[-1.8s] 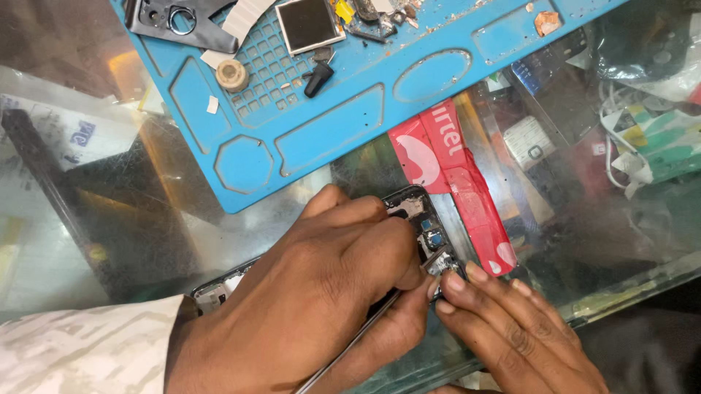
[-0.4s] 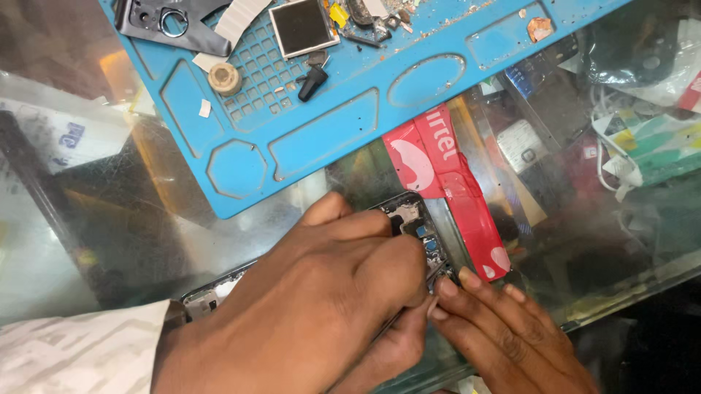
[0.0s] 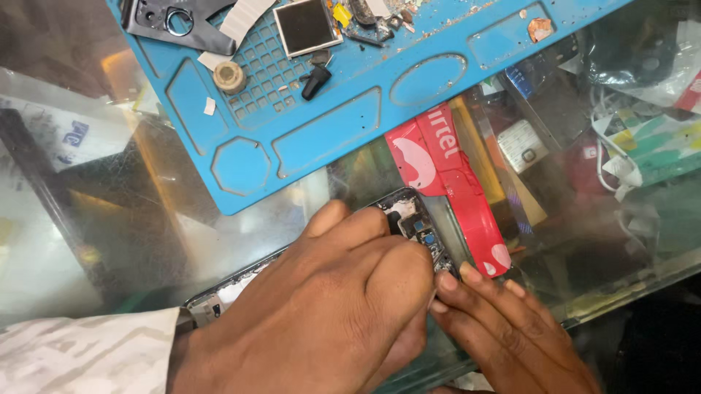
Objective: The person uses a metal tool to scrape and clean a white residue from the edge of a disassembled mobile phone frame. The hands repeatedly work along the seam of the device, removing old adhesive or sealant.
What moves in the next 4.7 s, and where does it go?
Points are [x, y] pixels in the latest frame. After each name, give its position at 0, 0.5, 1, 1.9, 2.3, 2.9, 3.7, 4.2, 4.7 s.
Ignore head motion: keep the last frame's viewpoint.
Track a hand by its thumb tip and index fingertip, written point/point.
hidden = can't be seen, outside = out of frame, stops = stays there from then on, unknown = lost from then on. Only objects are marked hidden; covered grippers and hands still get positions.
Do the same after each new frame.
metal tweezers: [374, 336] [362, 349] [361, 359] [360, 384] [363, 376] [367, 341] [368, 342] hidden hidden
left hand: [414, 325]/[391, 314] [414, 325]/[395, 305] [412, 333]/[402, 307] [418, 336]/[407, 308] [428, 323]/[422, 300] [446, 305]/[425, 289] [446, 308]/[437, 285] [423, 341]/[423, 301] [424, 315]/[417, 281]
right hand: [431, 381]/[441, 304] [433, 375]/[441, 305] [426, 376]/[444, 306] [423, 371]/[445, 302] [420, 373]/[446, 303] [415, 376]/[446, 304] [414, 380]/[442, 305] [417, 380]/[446, 306] [423, 379]/[445, 299]

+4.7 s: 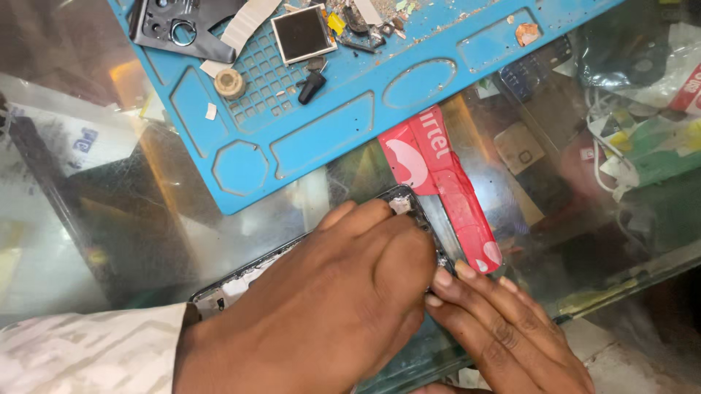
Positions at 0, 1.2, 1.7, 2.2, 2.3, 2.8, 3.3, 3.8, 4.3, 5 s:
metal tweezers: hidden [364, 336] [368, 337] [366, 338] [369, 338] [366, 339] [359, 352] [353, 366] [347, 378] [348, 356]
left hand: [417, 315]/[410, 281] [420, 321]/[397, 301] [422, 327]/[405, 302] [419, 323]/[405, 301] [417, 321]/[403, 299] [421, 332]/[404, 307] [414, 338]/[418, 299] [414, 325]/[405, 297] [403, 333]/[389, 305] [401, 331]/[377, 305]
right hand: [419, 381]/[440, 301] [420, 381]/[440, 304] [424, 381]/[441, 309] [424, 382]/[440, 310] [427, 375]/[442, 308] [424, 377]/[441, 305] [422, 380]/[442, 309] [418, 383]/[443, 304] [435, 370]/[441, 295] [456, 288]/[458, 253]

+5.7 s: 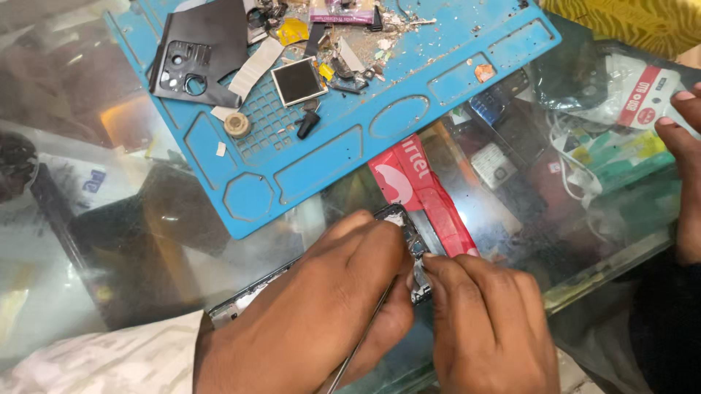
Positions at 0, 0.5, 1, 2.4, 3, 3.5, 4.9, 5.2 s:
metal tweezers: [364, 331] [372, 309] [371, 292] [362, 304] [365, 282] [361, 284] [351, 324] [352, 324]
left hand: [397, 311]/[390, 281] [395, 298]/[392, 273] [395, 283]/[390, 261] [394, 285]/[389, 262] [385, 264]/[382, 252] [385, 267]/[377, 251] [388, 307]/[383, 289] [387, 303]/[379, 287]
right hand: [430, 278]/[433, 259] [428, 276]/[437, 263] [427, 279]/[435, 262] [437, 304]/[428, 256] [448, 292]/[449, 265] [459, 288]/[466, 275] [473, 310]/[460, 266] [479, 309]/[440, 248]

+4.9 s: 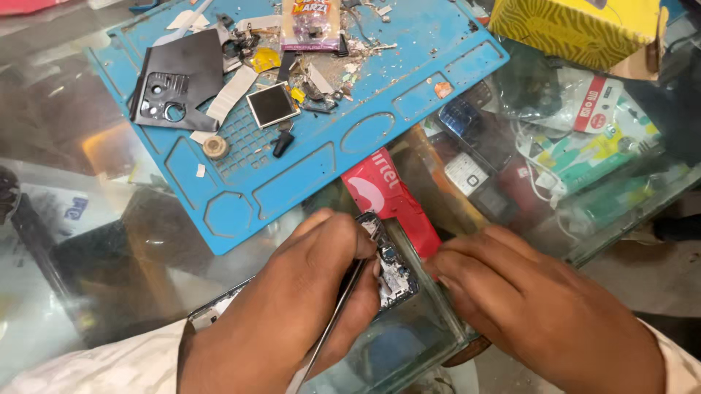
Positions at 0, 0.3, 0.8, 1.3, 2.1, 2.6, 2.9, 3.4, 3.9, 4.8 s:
metal tweezers: [334, 317] [336, 319] [327, 329] [331, 329] [336, 304] [363, 240] [335, 303] [267, 369] [294, 350] [331, 354]
disassembled phone frame: [307, 303] [304, 304] [298, 301] [302, 301] [295, 302] [371, 252] [310, 321] [302, 315] [292, 304] [286, 309]
left hand: [368, 301]/[361, 281] [367, 298]/[358, 281] [374, 280]/[350, 265] [371, 289]/[349, 268] [372, 278]/[361, 260] [372, 243]/[356, 237] [374, 283]/[354, 262] [353, 315]/[331, 305] [356, 327]/[329, 317] [370, 326]/[359, 304]
right hand: [450, 303]/[435, 262] [455, 300]/[415, 245] [452, 334]/[413, 268] [410, 313]/[406, 267] [376, 311]/[403, 264] [407, 290]/[409, 271] [409, 328]/[440, 280] [413, 331]/[428, 278] [415, 323]/[417, 272] [406, 322]/[408, 281]

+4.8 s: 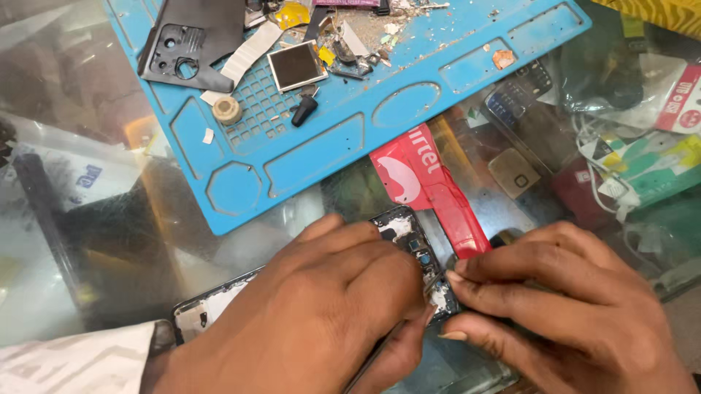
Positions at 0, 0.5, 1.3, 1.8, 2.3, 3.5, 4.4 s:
metal tweezers: [370, 357] [370, 356] [370, 353] [352, 347] [341, 343] [373, 372] hidden
left hand: [416, 330]/[407, 303] [407, 332]/[396, 310] [424, 333]/[398, 310] [430, 323]/[407, 305] [429, 318]/[402, 303] [420, 340]/[404, 311] [416, 343]/[409, 305]

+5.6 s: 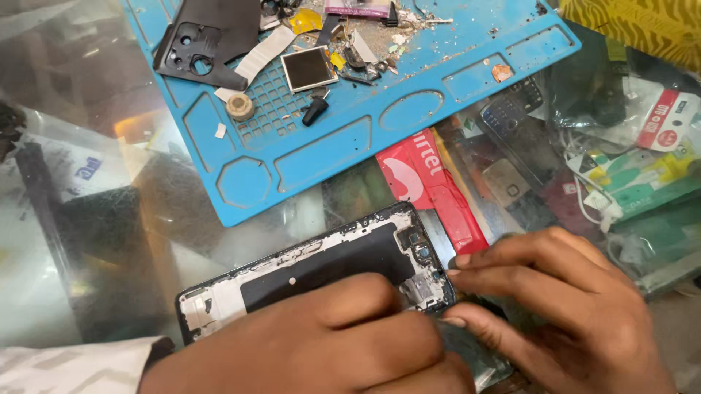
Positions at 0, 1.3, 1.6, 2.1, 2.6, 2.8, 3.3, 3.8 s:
metal tweezers: hidden [323, 300] [312, 308] [313, 302] [328, 288] [323, 310] [314, 318] [314, 314]
disassembled phone frame: [320, 293] [313, 301] [312, 299] [327, 307] stops
left hand: outside/[430, 381] [396, 283]/[383, 265] [396, 282]/[377, 266] [400, 282]/[375, 265] [398, 283]/[379, 266] [416, 294]/[392, 278] [405, 294]/[386, 274] [403, 289]/[387, 271]
right hand: [453, 316]/[462, 272] [452, 325]/[454, 285] [458, 324]/[450, 277] [586, 273]/[600, 241] [646, 262]/[658, 234] [587, 273]/[591, 245] [503, 273]/[498, 246] [502, 293]/[494, 265]

